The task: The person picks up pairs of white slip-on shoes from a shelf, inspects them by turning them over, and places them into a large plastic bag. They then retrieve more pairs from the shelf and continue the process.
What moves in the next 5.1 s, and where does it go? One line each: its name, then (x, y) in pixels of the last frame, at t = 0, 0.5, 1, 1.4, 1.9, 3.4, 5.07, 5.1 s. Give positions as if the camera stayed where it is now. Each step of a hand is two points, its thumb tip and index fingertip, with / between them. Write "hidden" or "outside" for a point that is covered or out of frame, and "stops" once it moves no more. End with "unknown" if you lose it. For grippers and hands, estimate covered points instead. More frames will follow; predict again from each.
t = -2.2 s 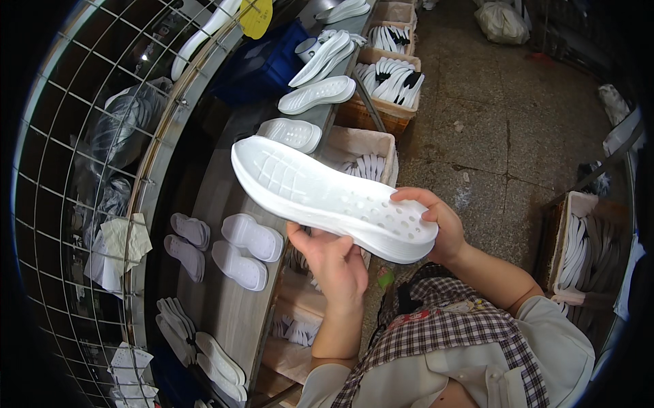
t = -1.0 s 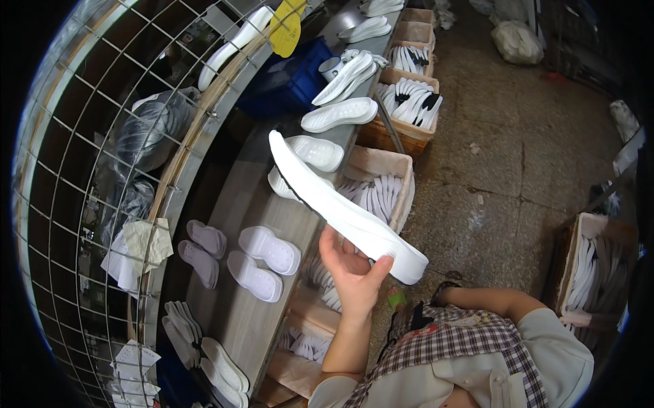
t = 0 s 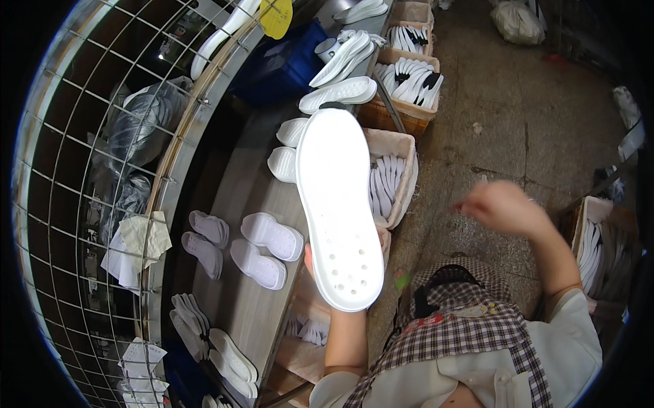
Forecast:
white shoe sole with black tread: (339, 209) (376, 202) (357, 212) (372, 201) (367, 208) (387, 179) (408, 94) (412, 92)
white shoe sole with perforated heel: (338, 94) (338, 94) (338, 94) (338, 94) (338, 94) (338, 94) (365, 79) (368, 75)
left hand: (302, 252)/(331, 211) (325, 252)/(369, 213) (319, 246)/(355, 214) (341, 245)/(374, 218) (337, 244)/(368, 220) (398, 223)/(370, 185) (440, 123)/(425, 116) (444, 122)/(429, 115)
right hand: (471, 212)/(465, 208) (405, 234)/(397, 225) (444, 197)/(430, 188) (398, 232)/(391, 226) (391, 237)/(387, 229) (455, 212)/(445, 195) (456, 109)/(450, 87) (461, 109)/(454, 86)

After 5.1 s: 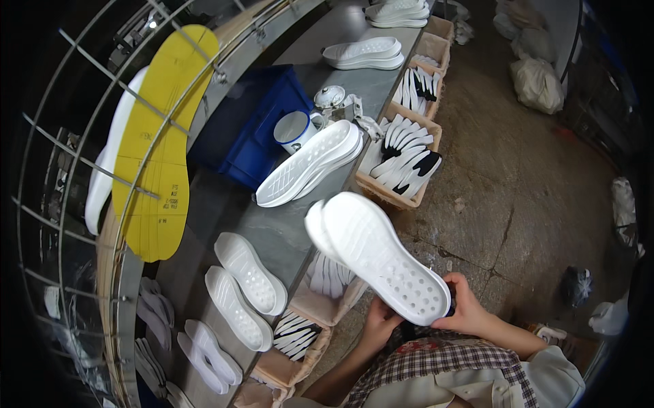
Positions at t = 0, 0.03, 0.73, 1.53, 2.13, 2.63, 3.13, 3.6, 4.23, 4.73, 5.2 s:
white shoe sole with black tread: (384, 257) (393, 255) (582, 212) (530, 96) (531, 44) (506, 5) outside outside outside outside outside
white shoe sole with perforated heel: (329, 240) (336, 234) (582, 191) (516, 75) (521, 30) outside outside outside outside outside outside
stacked pair of white soles: (310, 164) (310, 164) (310, 164) (287, 198) (394, 131) (441, 104) (448, 56) (467, 49) (453, 26) (462, 13) outside
left hand: (407, 313)/(395, 290) (413, 312)/(400, 290) (504, 230)/(500, 203) (254, 212)/(264, 208) (400, 134)/(399, 141) (433, 111)/(433, 117) (441, 58)/(438, 61) (453, 46)/(452, 51) (453, 30)/(454, 32) (459, 12)/(458, 18) outside
right hand: (431, 320)/(443, 273) (438, 317)/(448, 271) (579, 219)/(560, 211) (532, 109)/(517, 116) (534, 53)/(523, 56) (507, 9)/(499, 12) outside outside outside outside outside

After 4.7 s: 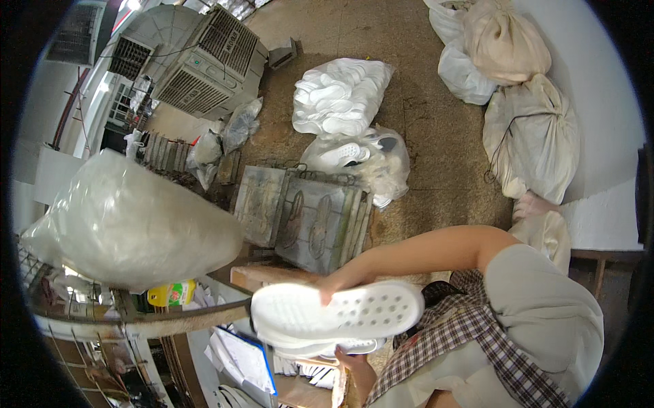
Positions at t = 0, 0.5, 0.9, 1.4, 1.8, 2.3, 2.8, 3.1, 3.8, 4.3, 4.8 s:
white shoe sole with black tread: (335, 310) (387, 113) (355, 97) (331, 119) (354, 145) (334, 130) (336, 112) (322, 121) stops
white shoe sole with perforated heel: (312, 345) (360, 112) (339, 101) (337, 119) (362, 147) (345, 126) (331, 118) (320, 128) stops
stacked pair of white soles: (342, 349) (351, 213) (312, 227) (308, 215) stops
large clear plastic bag: (360, 163) (360, 163) (360, 163) (360, 163) (350, 169) (336, 139) (338, 131) (345, 138) (312, 130) (304, 123) (326, 145)
left hand: (336, 348)/(341, 337) (334, 221)/(337, 214) (294, 232)/(297, 239) (356, 146)/(363, 158) (368, 166)/(376, 165) (352, 149)/(356, 163) (350, 124)/(344, 138) (350, 163)/(335, 170) (274, 145)/(283, 143) (260, 170)/(269, 170) (322, 142)/(303, 142)
right hand: (325, 309)/(312, 310) (407, 120)/(409, 121) (378, 105)/(384, 109) (355, 132)/(357, 135) (355, 152)/(359, 150) (346, 107)/(351, 108) (343, 87)/(347, 89) (355, 96)/(358, 92) (326, 97)/(331, 100) (310, 81)/(315, 83) (319, 94)/(314, 92)

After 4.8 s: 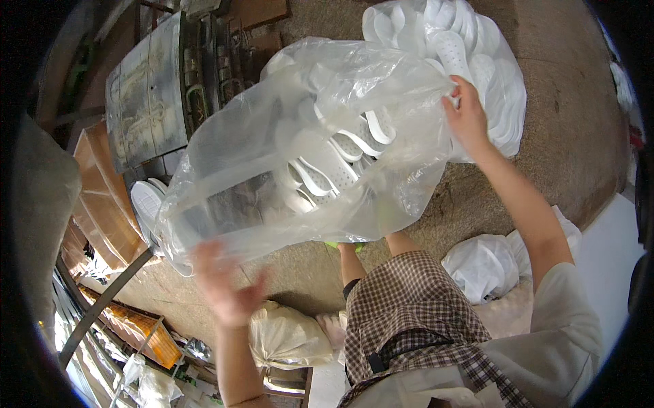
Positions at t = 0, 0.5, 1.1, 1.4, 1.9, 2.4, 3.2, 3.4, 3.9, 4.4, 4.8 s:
large clear plastic bag: (312, 158) (307, 193) (302, 219) (302, 219) (318, 198) (318, 199) (324, 202) (321, 202) (323, 196) stops
white shoe sole with black tread: hidden (323, 197) (330, 199) (331, 201) (340, 241) (343, 246) (338, 227) (340, 228) (336, 256) stops
left hand: (267, 265)/(232, 246) (323, 312)/(328, 308) (315, 317)/(320, 301) (314, 320)/(320, 308) (329, 329)/(342, 318) (346, 334)/(361, 316) (353, 332)/(365, 313) (350, 330)/(364, 315) (349, 331)/(363, 315) (352, 330)/(362, 315) (355, 329)/(363, 315)
right hand: (445, 99)/(449, 82) (354, 213)/(352, 214) (342, 196)/(349, 194) (334, 198)/(336, 197) (406, 253)/(408, 232) (426, 245)/(424, 226) (424, 234)/(429, 203) (421, 239)/(431, 203) (422, 251)/(416, 231) (420, 252)/(415, 238) (422, 249)/(416, 236)

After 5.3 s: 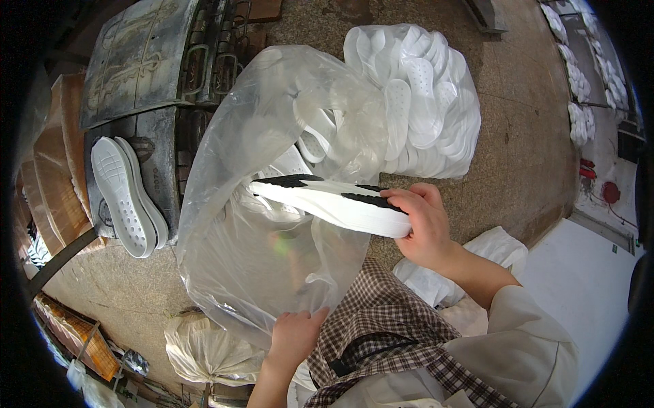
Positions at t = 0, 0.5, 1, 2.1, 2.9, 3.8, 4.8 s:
large clear plastic bag: (284, 189) (282, 188) (281, 198) (279, 216) (280, 189) (271, 193) (269, 206)
white shoe sole with black tread: (330, 205) (333, 201) (283, 159) hidden hidden hidden hidden
white shoe sole with black tread: hidden hidden hidden (318, 188) (303, 177) (292, 192) (308, 156)
left hand: (317, 326)/(325, 311) (318, 327)/(327, 310) (339, 338)/(351, 322) (325, 341)/(328, 327) (331, 323)/(334, 312) (302, 263)/(281, 240) (318, 286)/(319, 269)
right hand: (393, 221)/(392, 198) (392, 219)/(390, 192) (308, 155)/(320, 151) (304, 199)/(308, 199) (315, 178)/(314, 199) (310, 204)/(302, 220) (311, 202)/(316, 200)

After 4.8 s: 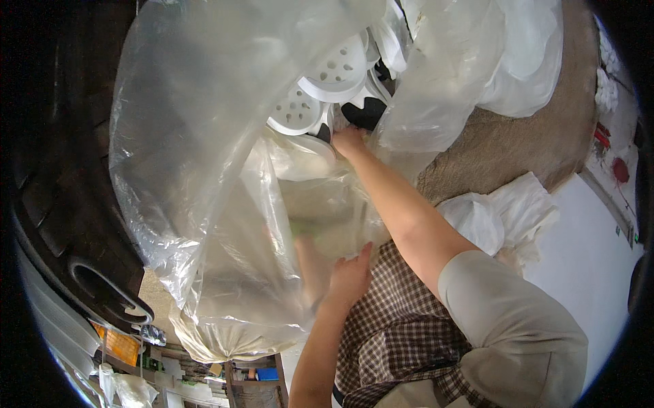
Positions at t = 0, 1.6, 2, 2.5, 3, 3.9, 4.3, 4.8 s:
large clear plastic bag: (276, 153) (347, 260) (348, 276) (360, 300) (340, 325) hidden hidden hidden
white shoe sole with black tread: (327, 128) (538, 280) (554, 299) (570, 280) (592, 296) (471, 392) outside outside
left hand: (364, 273)/(364, 245) (429, 348)/(436, 340) (432, 348)/(432, 344) (433, 348)/(445, 335) (434, 348)/(454, 329) outside/(332, 355) outside/(422, 346) outside/(415, 353)
right hand: (336, 132)/(342, 128) (492, 360)/(447, 383) (492, 369)/(445, 400) (523, 364)/(491, 358) (538, 383)/(544, 325) (529, 407)/(522, 333) unknown

